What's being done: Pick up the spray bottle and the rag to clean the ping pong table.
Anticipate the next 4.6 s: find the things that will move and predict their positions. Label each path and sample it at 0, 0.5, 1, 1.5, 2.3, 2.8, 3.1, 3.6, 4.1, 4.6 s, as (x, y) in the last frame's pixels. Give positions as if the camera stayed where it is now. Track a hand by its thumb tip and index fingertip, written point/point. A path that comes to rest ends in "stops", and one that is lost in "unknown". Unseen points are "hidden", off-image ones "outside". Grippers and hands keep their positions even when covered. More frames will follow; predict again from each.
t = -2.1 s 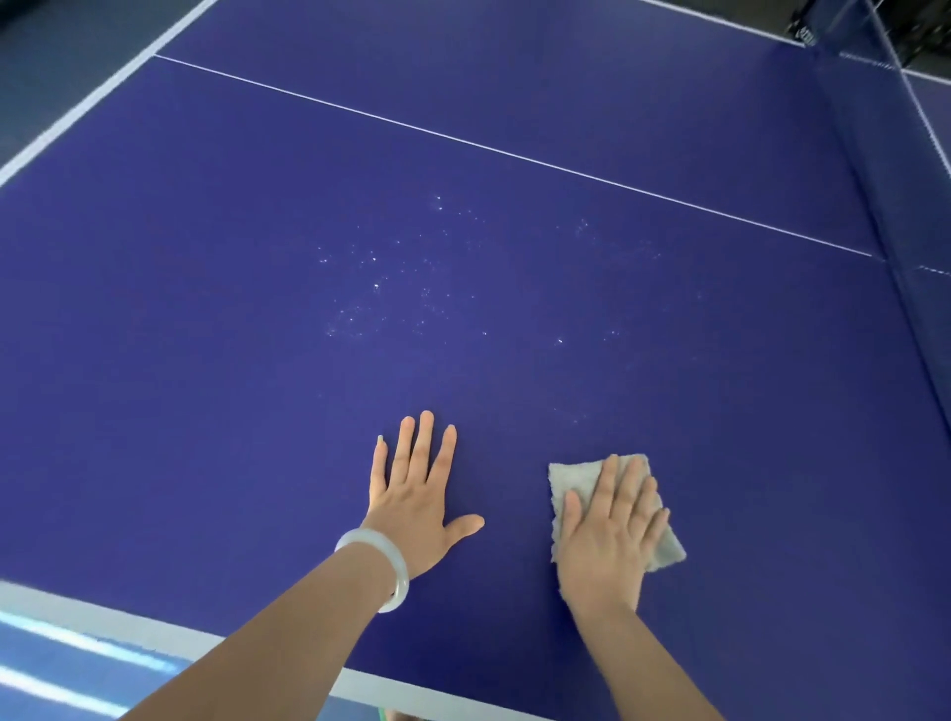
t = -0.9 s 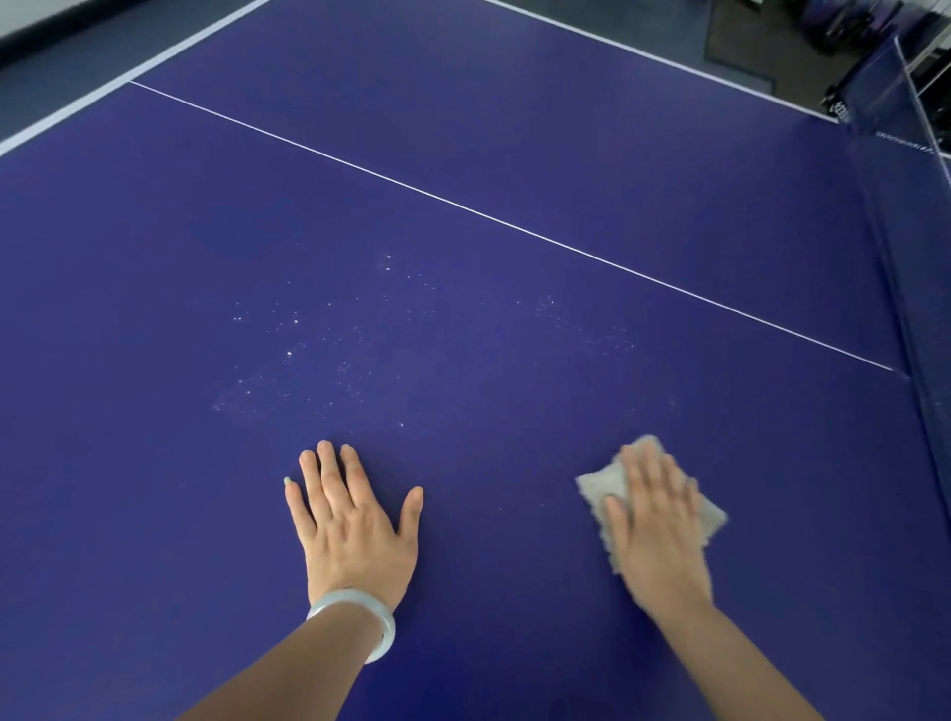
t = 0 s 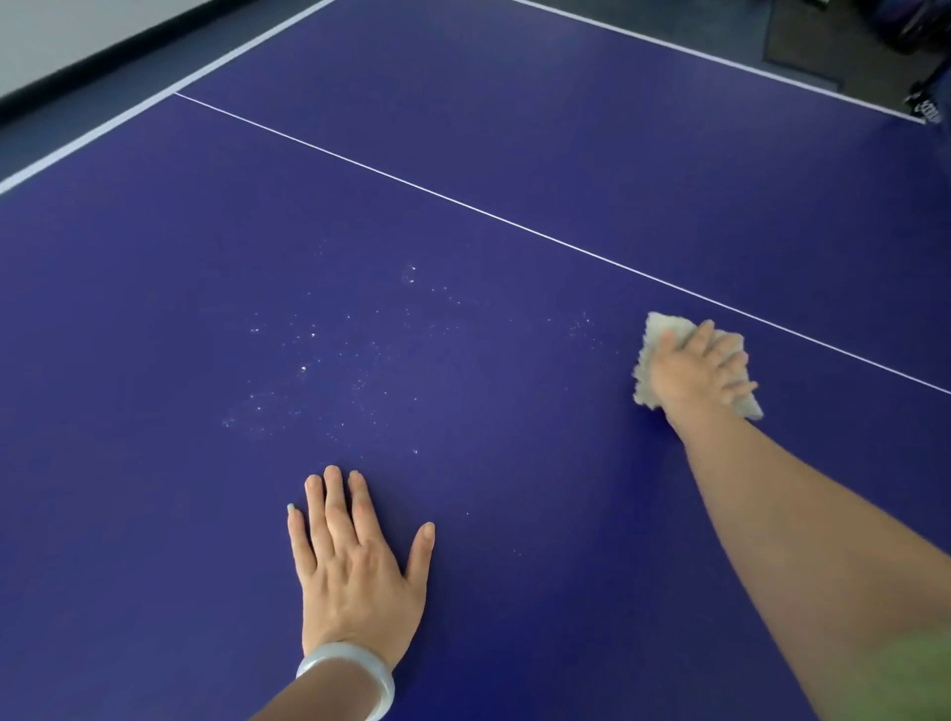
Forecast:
light grey rag: (694, 366) (619, 378) (593, 459) (579, 612) (502, 560) (375, 449) (371, 434) (391, 627) (354, 691) (270, 495)
left hand: (422, 527)/(347, 490) (423, 527)/(345, 490) (427, 527)/(348, 480) (412, 525)/(350, 477) (197, 562)/(121, 451) (205, 558)/(124, 453) (205, 559)/(128, 453) (202, 555)/(123, 451) (96, 503)/(67, 428) (79, 440)/(45, 392)
right hand: (671, 334)/(708, 330) (587, 374)/(604, 329) (557, 463)/(575, 413) (538, 587)/(596, 547) (471, 545)/(508, 488) (353, 464)/(357, 407) (334, 418)/(377, 375) (347, 585)/(422, 560) (297, 657)/(381, 611) (223, 482)/(295, 434)

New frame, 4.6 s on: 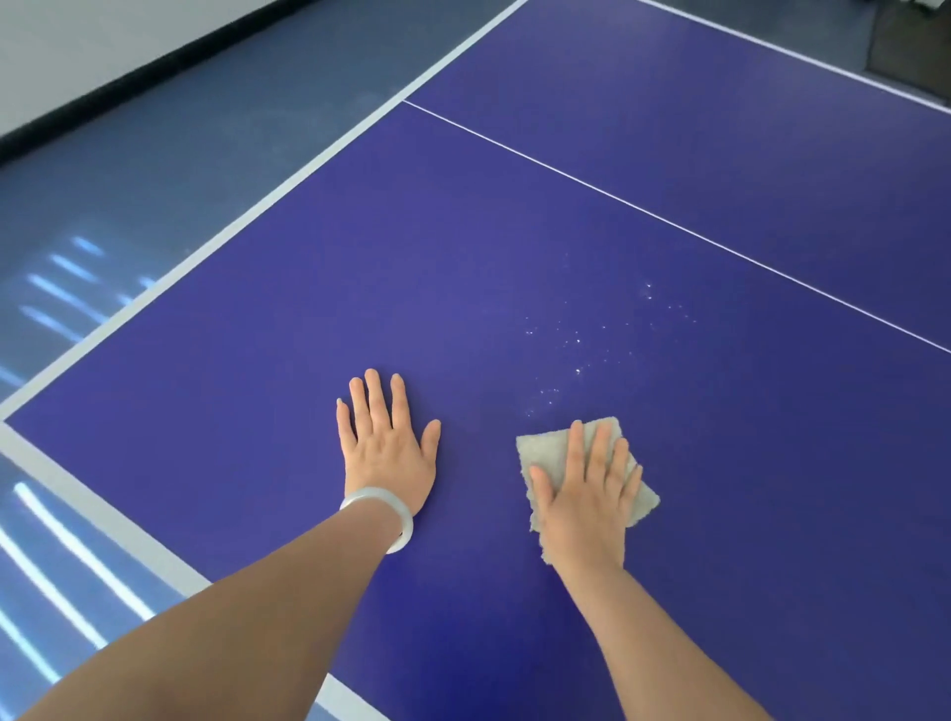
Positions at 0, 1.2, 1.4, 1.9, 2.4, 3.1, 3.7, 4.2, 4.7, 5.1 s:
light grey rag: (581, 479) (512, 371) (600, 410) (676, 450) (682, 430) (686, 277) (768, 387) (685, 354) (608, 442) (703, 475)
left hand: (428, 418)/(388, 375) (423, 418)/(388, 382) (424, 417)/(387, 381) (425, 419)/(387, 384) (519, 354)/(481, 314) (530, 357)/(487, 329) (532, 354)/(485, 326) (532, 357)/(489, 324) (531, 361)/(495, 316) (403, 367)/(369, 304)
right hand: (545, 464)/(589, 429) (484, 373)/(484, 336) (572, 402)/(591, 372) (640, 436)/(679, 412) (657, 423)/(684, 396) (665, 251)/(693, 245) (728, 364)/(778, 360) (651, 334)/(700, 315) (578, 424)/(622, 394) (674, 437)/(729, 443)

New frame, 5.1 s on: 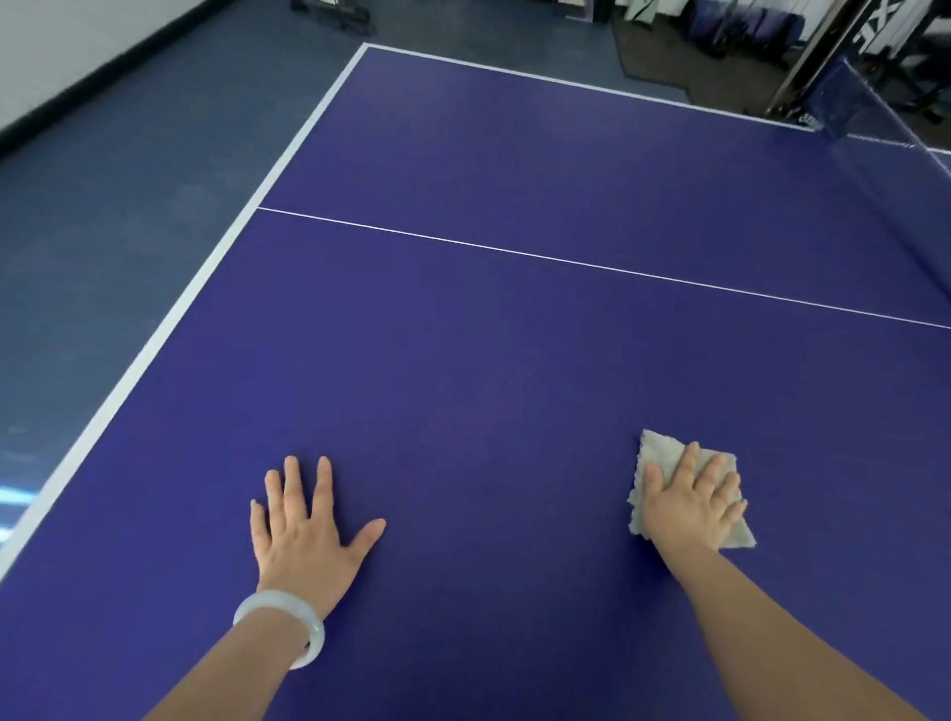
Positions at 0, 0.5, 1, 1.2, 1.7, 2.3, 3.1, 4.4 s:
light grey rag: (689, 489) (584, 526) (463, 615) (684, 650) (406, 673) (384, 615) (336, 439) outside
left hand: (379, 509)/(313, 453) (378, 544)/(314, 465) (380, 563)/(322, 467) (382, 560)/(323, 468) (344, 553)/(309, 471) (202, 558)/(131, 500) (198, 574)/(118, 502) (113, 710)/(11, 647)
right hand: (653, 465)/(695, 449) (552, 524)/(571, 470) (422, 622)/(443, 551) (672, 640)/(685, 585) (372, 692)/(378, 611) (346, 624)/(363, 567) (319, 451)/(296, 411) outside/(531, 668)

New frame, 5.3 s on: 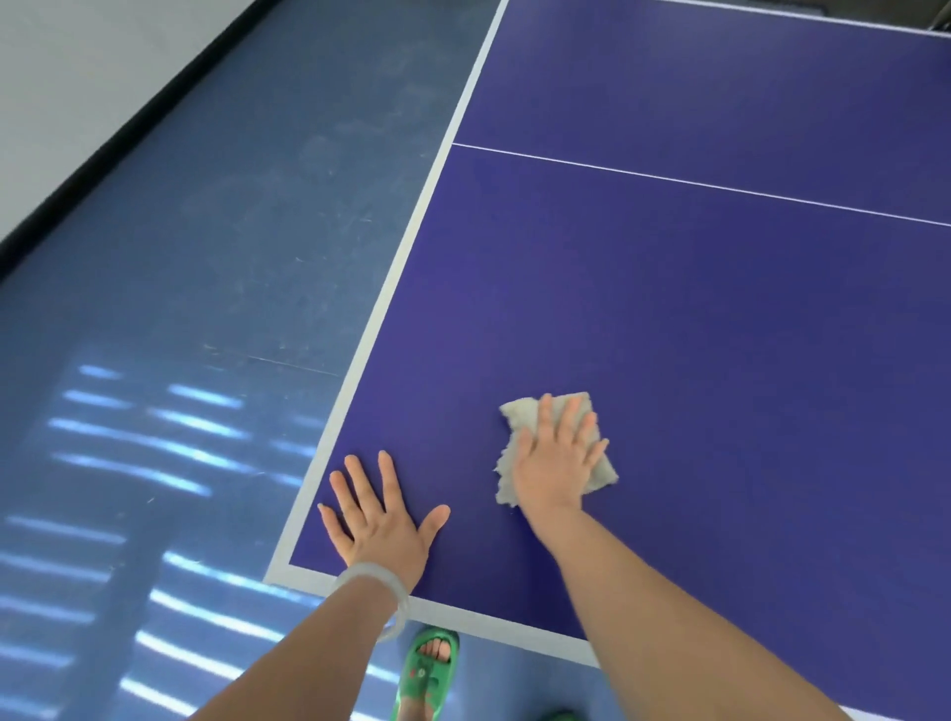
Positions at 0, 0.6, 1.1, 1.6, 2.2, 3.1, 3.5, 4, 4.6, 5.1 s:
light grey rag: (553, 447) (689, 655) (750, 690) (800, 713) (859, 682) outside outside outside outside outside
left hand: (440, 501)/(374, 453) (438, 498)/(375, 455) (491, 538)/(467, 469) (751, 601)/(695, 510) (773, 622)/(700, 514) (768, 610)/(719, 510) outside outside outside outside
right hand: (529, 428)/(553, 395) (653, 618)/(703, 603) (722, 650)/(755, 629) (764, 694)/(779, 657) (813, 667)/(826, 615) outside outside outside outside outside

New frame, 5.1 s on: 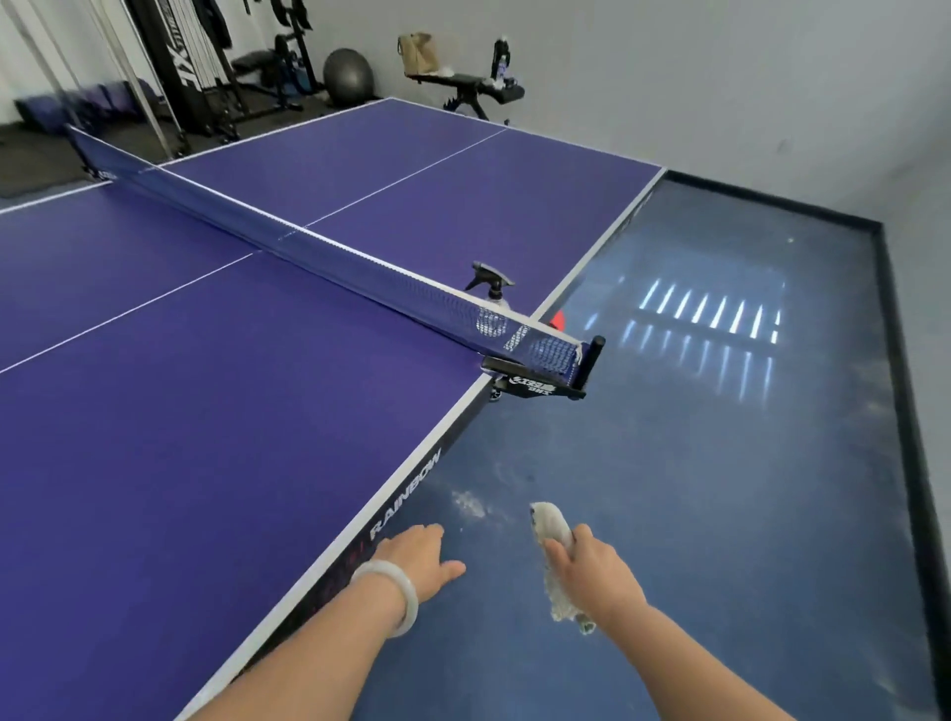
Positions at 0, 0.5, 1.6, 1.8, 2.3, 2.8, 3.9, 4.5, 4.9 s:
light grey rag: (559, 562) (707, 508) (642, 276) (603, 278) (536, 270) (533, 259) (759, 213) (943, 238) outside
clear spray bottle with black trigger: (492, 306) (492, 306) (492, 306) (492, 306) (492, 306) (488, 290) (687, 222) (867, 226) (943, 230)
left hand: (459, 558)/(437, 534) (618, 489)/(594, 482) (608, 299)/(585, 305) (577, 303)/(552, 311) (515, 286)/(478, 303) (496, 277)/(494, 273) (702, 214)/(700, 215) (891, 221)/(881, 223) outside
right hand: (554, 538)/(576, 561) (699, 495)/(723, 506) (637, 270)/(644, 270) (598, 272)/(600, 272) (530, 265)/(534, 263) (525, 254)/(529, 253) (759, 210)/(767, 213) (944, 240)/outside outside

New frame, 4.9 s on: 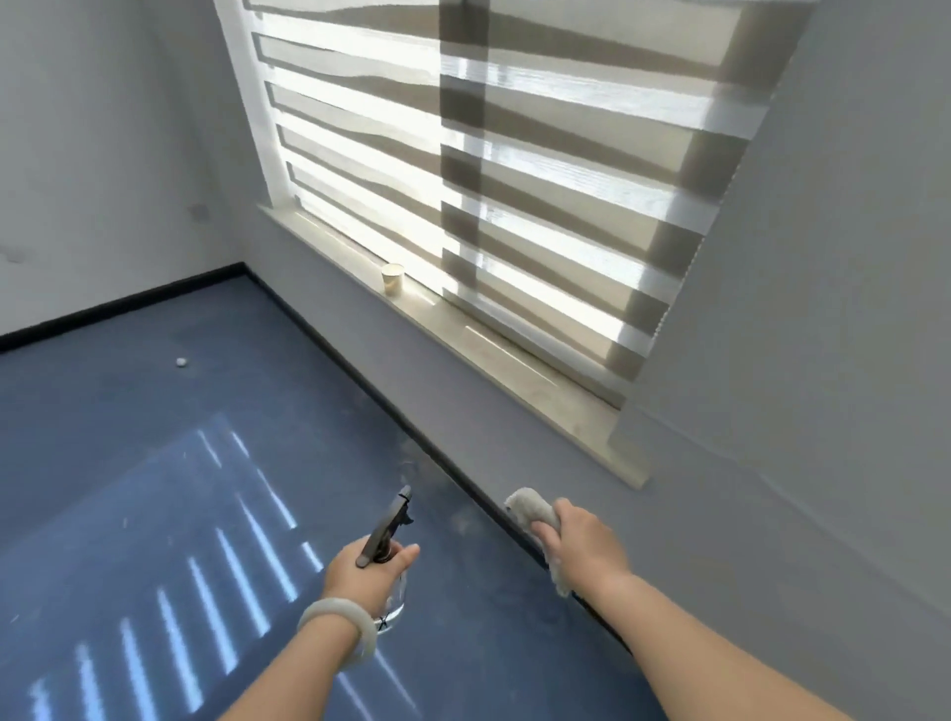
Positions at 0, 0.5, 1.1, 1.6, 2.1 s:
light grey rag: (536, 525) (556, 418) (575, 407) (589, 414) (592, 412)
clear spray bottle with black trigger: (385, 566) (453, 431) (501, 380) (514, 373) (556, 370)
left hand: (414, 547)/(402, 563) (478, 417)/(469, 424) (520, 374)/(512, 373) (532, 366)/(525, 365) (573, 363)/(570, 361)
right hand: (538, 519)/(556, 531) (556, 416)/(565, 423) (570, 403)/(584, 404) (573, 415)/(592, 406) (575, 411)/(595, 405)

